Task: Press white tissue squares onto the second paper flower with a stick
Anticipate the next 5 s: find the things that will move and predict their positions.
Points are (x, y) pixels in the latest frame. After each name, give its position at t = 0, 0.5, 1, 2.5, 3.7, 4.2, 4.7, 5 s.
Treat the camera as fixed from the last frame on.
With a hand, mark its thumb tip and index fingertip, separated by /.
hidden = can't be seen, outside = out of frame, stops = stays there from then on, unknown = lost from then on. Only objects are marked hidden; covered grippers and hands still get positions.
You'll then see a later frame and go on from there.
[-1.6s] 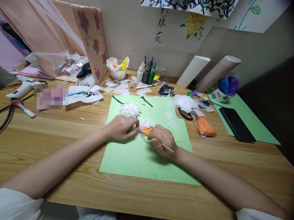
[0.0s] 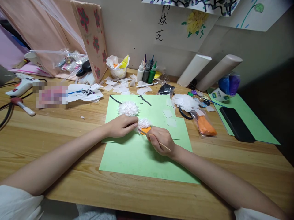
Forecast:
wooden craft stick: (158, 142) (156, 136) (169, 112) (164, 117) (170, 129) (166, 121) (169, 119) (168, 119)
white tissue square: (168, 114) (168, 114) hidden (155, 129) (150, 126) hidden hidden hidden
right hand: (150, 135)/(149, 143) (149, 129)/(149, 138) (164, 110)/(166, 113) (157, 126)/(164, 122) (169, 122)/(165, 136) (169, 109)/(165, 126) (171, 105)/(168, 123) (170, 106)/(167, 124)

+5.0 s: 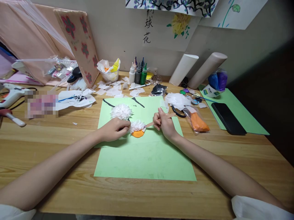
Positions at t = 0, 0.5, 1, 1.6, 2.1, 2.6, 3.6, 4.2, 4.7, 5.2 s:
wooden craft stick: (160, 120) (160, 121) (160, 121) (172, 102) (170, 106) (151, 125) (161, 127) (158, 129) (160, 132) (159, 132)
white tissue square: hidden hidden hidden (163, 103) (162, 102) (142, 133) (142, 131) hidden hidden hidden
right hand: (160, 107)/(160, 125) (158, 111)/(158, 127) (161, 109)/(160, 126) (169, 99)/(168, 106) (166, 105)/(164, 105) (146, 134)/(148, 132) (162, 118)/(159, 134) (156, 122)/(156, 136) (158, 127)/(157, 139) (155, 127)/(155, 138)

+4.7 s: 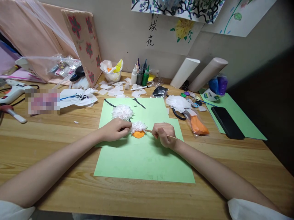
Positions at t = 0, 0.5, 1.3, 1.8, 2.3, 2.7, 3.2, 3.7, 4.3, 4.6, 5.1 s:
wooden craft stick: (161, 134) (160, 133) (156, 129) (166, 113) (159, 117) (166, 116) (164, 125) (167, 112) (155, 124) (147, 124) (155, 130)
white tissue square: (162, 126) (162, 126) (162, 126) (162, 126) (162, 126) (162, 126) (162, 126) (162, 126) (143, 128) (136, 130) (138, 128)
left hand: (127, 130)/(123, 133) (127, 129)/(124, 133) (127, 130)/(123, 133) (126, 126)/(123, 131) (127, 129)/(129, 132) (131, 132)/(137, 130) (131, 128)/(136, 126) (130, 132)/(137, 130) (130, 129)/(134, 128) (132, 130)/(135, 125) (134, 128)/(134, 123)
right hand: (159, 128)/(158, 140) (156, 128)/(156, 139) (160, 123)/(159, 134) (163, 122)/(164, 116) (153, 128)/(155, 120) (162, 123)/(167, 117) (158, 131)/(164, 125) (161, 113)/(165, 118) (152, 130)/(153, 129) (143, 129)/(143, 129) (158, 129)/(152, 137)

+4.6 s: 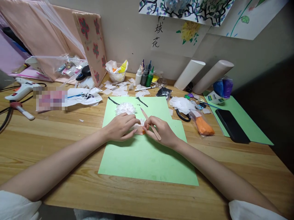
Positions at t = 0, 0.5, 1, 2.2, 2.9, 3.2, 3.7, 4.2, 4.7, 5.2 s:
wooden craft stick: (151, 125) (160, 131) (158, 139) (156, 132) (160, 132) (170, 108) (184, 102) (174, 106) (154, 117) (154, 128)
pile of white tissue squares: (182, 105) (182, 105) (182, 105) (182, 105) (182, 105) (182, 105) (176, 99) (160, 104) (161, 107) (161, 107)
white tissue square: hidden hidden hidden hidden hidden hidden hidden hidden (143, 124) (141, 133)
left hand: (136, 129)/(139, 125) (138, 128)/(138, 123) (136, 124)/(136, 122) (137, 124)/(136, 122) (136, 123)/(136, 123) (135, 123)/(135, 123) (136, 123)/(135, 124) (135, 123)/(135, 124) (136, 124)/(136, 125) (138, 130)/(137, 126)
right hand: (147, 129)/(147, 129) (163, 129)/(157, 137) (156, 135)/(154, 144) (157, 124)/(155, 138) (160, 126)/(159, 139) (167, 107)/(161, 109) (181, 104)/(179, 103) (164, 109)/(169, 108) (144, 121)/(147, 120) (144, 133)/(151, 133)

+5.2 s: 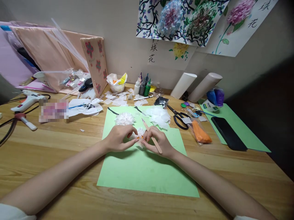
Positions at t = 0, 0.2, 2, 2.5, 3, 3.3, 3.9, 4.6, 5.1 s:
wooden craft stick: (153, 137) (152, 136) (153, 133) (155, 134) (154, 137) (154, 136) (161, 152) (159, 135) (163, 138)
white tissue square: (140, 142) (140, 142) (143, 140) (142, 141) (143, 139) (144, 140) (144, 137) hidden hidden
right hand: (143, 142)/(149, 142) (142, 142)/(148, 143) (145, 138)/(149, 139) (147, 140)/(154, 141) (146, 140)/(151, 143) (147, 139)/(151, 141) (160, 153)/(156, 155) (158, 127)/(155, 138) (165, 131)/(158, 143)

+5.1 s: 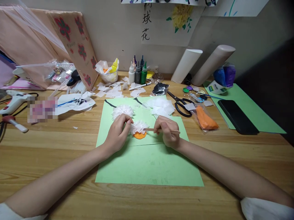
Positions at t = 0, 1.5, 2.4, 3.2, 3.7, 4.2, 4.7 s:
wooden craft stick: (161, 130) (158, 113) (155, 114) (161, 118) (154, 124) (158, 141) (155, 139)
white tissue square: hidden (152, 113) (146, 125) (149, 131) (141, 135) (139, 134) (139, 130)
left hand: (130, 120)/(132, 124) (133, 126)/(135, 131) (133, 125)/(135, 131) (136, 130)/(135, 130) (137, 134)/(135, 135) (136, 132)/(134, 134) (134, 129)/(133, 131)
right hand: (163, 122)/(156, 136) (157, 110)/(156, 110) (150, 123)/(150, 120) (151, 128)/(158, 125) (146, 131)/(145, 131) (160, 139)/(151, 146) (154, 136)/(148, 143)

